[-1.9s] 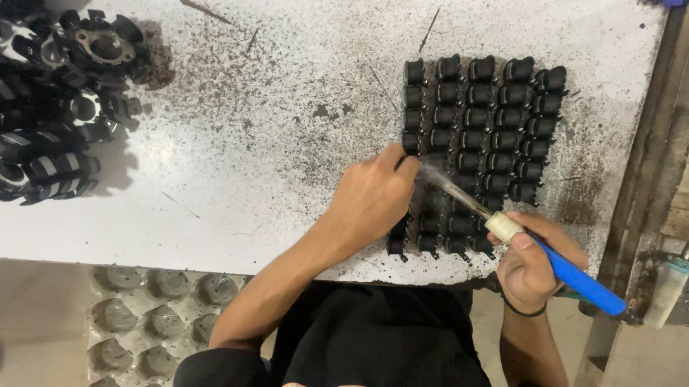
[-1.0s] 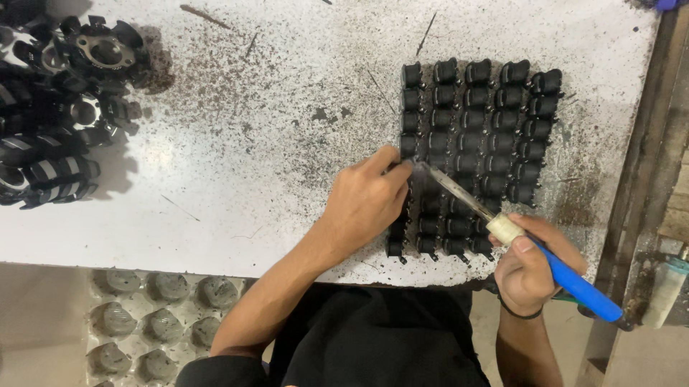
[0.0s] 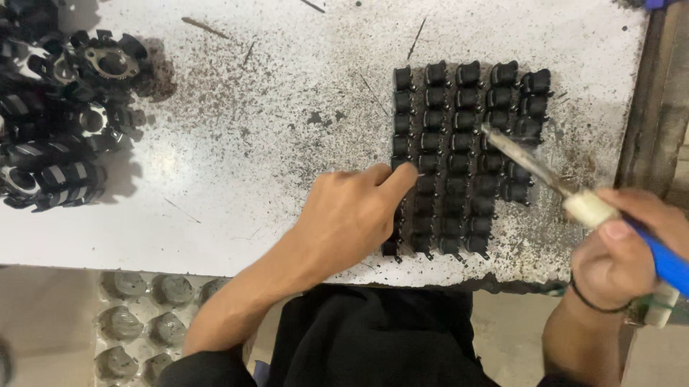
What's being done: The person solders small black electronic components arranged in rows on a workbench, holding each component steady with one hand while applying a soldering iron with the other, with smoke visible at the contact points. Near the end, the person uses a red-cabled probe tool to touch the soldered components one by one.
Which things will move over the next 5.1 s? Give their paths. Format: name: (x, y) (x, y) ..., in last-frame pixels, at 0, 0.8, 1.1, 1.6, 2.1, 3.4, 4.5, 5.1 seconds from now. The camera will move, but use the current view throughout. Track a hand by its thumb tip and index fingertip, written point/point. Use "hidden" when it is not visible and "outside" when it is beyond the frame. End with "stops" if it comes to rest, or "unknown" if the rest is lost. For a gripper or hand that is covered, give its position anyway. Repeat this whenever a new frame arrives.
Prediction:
blue-handled soldering iron: (598, 215) (532, 176) (533, 170) (539, 166) (536, 167) (540, 168) stops
left hand: (382, 200)/(402, 184) (415, 117)/(424, 109) (413, 108)/(418, 103) (417, 114)/(418, 110) (413, 110)/(418, 110) (427, 116)/(432, 110) (430, 111)/(431, 110) (428, 109)/(442, 86)
right hand: (606, 220)/(606, 207) (536, 175)/(530, 159) (536, 169)/(531, 151) (548, 168)/(539, 150) (542, 168)/(535, 151) (544, 169)/(539, 150) (553, 169)/(546, 151) (548, 168)/(544, 145)

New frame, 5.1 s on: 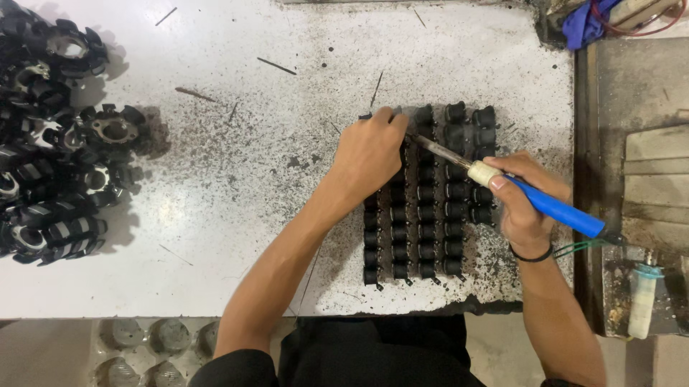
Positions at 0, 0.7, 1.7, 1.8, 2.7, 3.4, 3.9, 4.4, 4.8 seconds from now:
blue-handled soldering iron: (497, 181) (501, 196) (514, 199) (511, 199) (551, 204) (515, 218) (517, 220) (511, 221) (548, 220)
left hand: (389, 138)/(399, 117) (395, 159)/(401, 150) (399, 158)/(403, 156) (400, 160)/(402, 158) (396, 155)/(395, 145) (403, 181)/(409, 173) (399, 176)/(403, 173) (400, 172)/(402, 169) (402, 170)/(399, 161)
right hand: (499, 181)/(494, 162) (506, 197)/(500, 178) (521, 198)/(514, 182) (520, 200)/(511, 184) (557, 206)/(554, 189) (524, 219)/(514, 202) (527, 225)/(522, 203) (522, 224)/(513, 202) (554, 229)/(547, 206)

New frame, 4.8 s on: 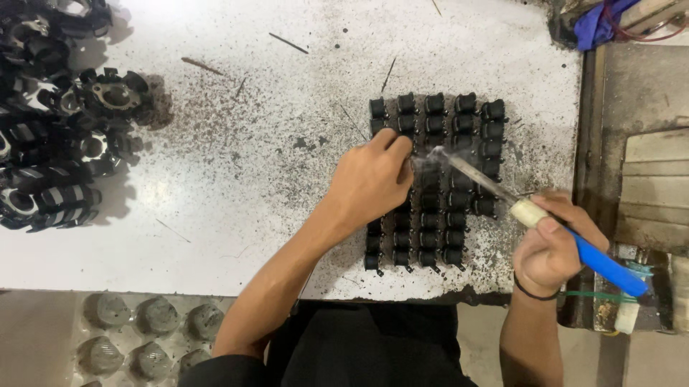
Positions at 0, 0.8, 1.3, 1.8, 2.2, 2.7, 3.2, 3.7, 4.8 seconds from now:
blue-handled soldering iron: (537, 220) (506, 236) (500, 242) (505, 242) (502, 242) (508, 260) (507, 252) (507, 252) (499, 257)
short piece of solder wire: hidden (413, 179) (413, 179) (414, 182) hidden hidden hidden (414, 194) hidden
left hand: (403, 165)/(400, 156) (399, 195)/(407, 184) (401, 187)/(404, 184) (400, 188)/(407, 182) (407, 184)/(408, 178) (396, 210)/(407, 198) (401, 209)/(406, 200) (402, 203)/(405, 198) (404, 195)/(402, 191)
right hand: (543, 229)/(537, 207) (515, 241)/(509, 222) (506, 248)/(500, 228) (511, 247)/(507, 226) (508, 251)/(506, 224) (511, 267)/(509, 242) (514, 259)/(506, 237) (515, 258)/(505, 237) (501, 264)/(500, 237)

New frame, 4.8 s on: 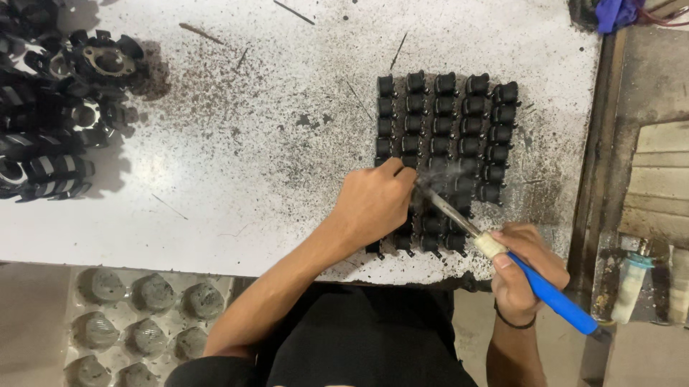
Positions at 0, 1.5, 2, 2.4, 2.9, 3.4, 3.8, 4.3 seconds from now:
blue-handled soldering iron: (500, 253) (509, 259) (510, 264) (511, 263) (517, 282) (506, 285) (504, 287) (512, 287)
short piece of solder wire: hidden hidden hidden hidden (401, 204) (408, 210) (413, 215) hidden
left hand: (406, 187)/(405, 182) (400, 214)/(409, 198) (398, 209)/(410, 196) (393, 209)/(405, 200) (393, 219)/(398, 207) (398, 232)/(405, 220) stops
right hand: (501, 260)/(502, 233) (518, 263)/(511, 240) (519, 272)/(510, 247) (513, 270)/(508, 244) (526, 288)/(520, 261) (512, 291)/(504, 265) (512, 293)/(504, 268) (515, 297)/(509, 270)

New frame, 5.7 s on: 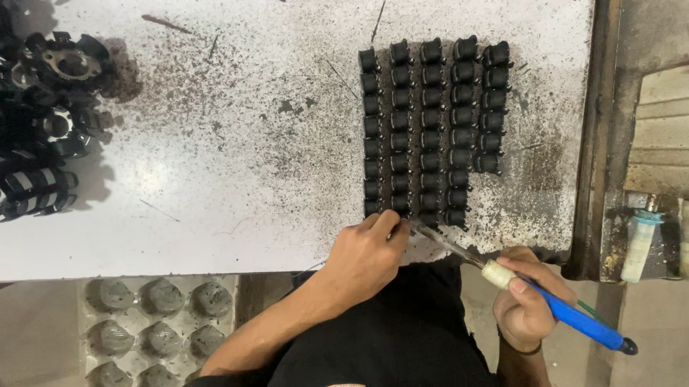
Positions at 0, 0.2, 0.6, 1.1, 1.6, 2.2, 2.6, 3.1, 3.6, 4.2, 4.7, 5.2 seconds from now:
blue-handled soldering iron: (510, 282) (509, 281) (516, 285) (509, 289) (540, 281) (507, 277) (591, 274) (521, 308) (530, 299) (535, 304) (533, 303) (552, 297)
short piece of solder wire: hidden hidden (411, 222) (412, 221) (412, 220) (399, 224) (389, 227) (436, 232) (436, 232) (437, 230) (439, 228) (424, 246)
left hand: (393, 247)/(402, 226) (396, 239)/(402, 224) (395, 237)/(403, 223) (394, 235)/(401, 225) (397, 232)/(402, 220) (392, 222)/(403, 206) (365, 234)/(388, 212) (419, 249)/(428, 229) (416, 254)/(431, 232) (420, 245)/(433, 231) (416, 244)/(431, 231) (429, 254)/(442, 242)
right hand: (520, 289)/(507, 263) (516, 288)/(506, 264) (518, 293)/(509, 268) (518, 297)/(510, 268) (547, 290)/(535, 260) (503, 286)/(504, 258) (618, 297)/(591, 260) (517, 302)/(517, 291) (532, 287)/(522, 281) (542, 293)/(528, 286) (537, 293)/(525, 286) (558, 286)/(548, 277)

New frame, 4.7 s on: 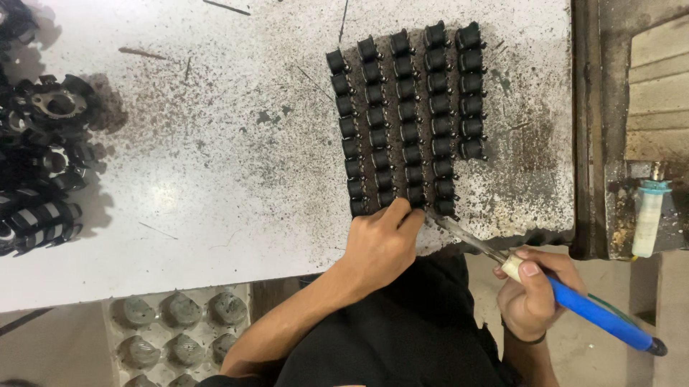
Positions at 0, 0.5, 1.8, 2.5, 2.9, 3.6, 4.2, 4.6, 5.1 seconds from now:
blue-handled soldering iron: (532, 276) (550, 268) (533, 260) (550, 259) (531, 240) (532, 230) stops
short piece of solder wire: (426, 211) (402, 228) (424, 194) (426, 192) (430, 165) (426, 175) (419, 172) stops
left hand: (406, 229)/(418, 215) (409, 236)/(418, 221) (409, 215)/(419, 198) (408, 217)/(416, 201) (413, 191)/(423, 151) (409, 198)/(414, 185) (405, 192)/(413, 180) (408, 188)/(414, 181) (405, 187)/(408, 183)
right hand: (534, 266)/(523, 260) (555, 255)/(545, 248) (533, 248)/(524, 243) (549, 247)/(540, 238) (535, 228)/(529, 222) (536, 216)/(527, 215) (532, 220)/(524, 219) (532, 221)/(524, 218) (537, 216)/(531, 214)

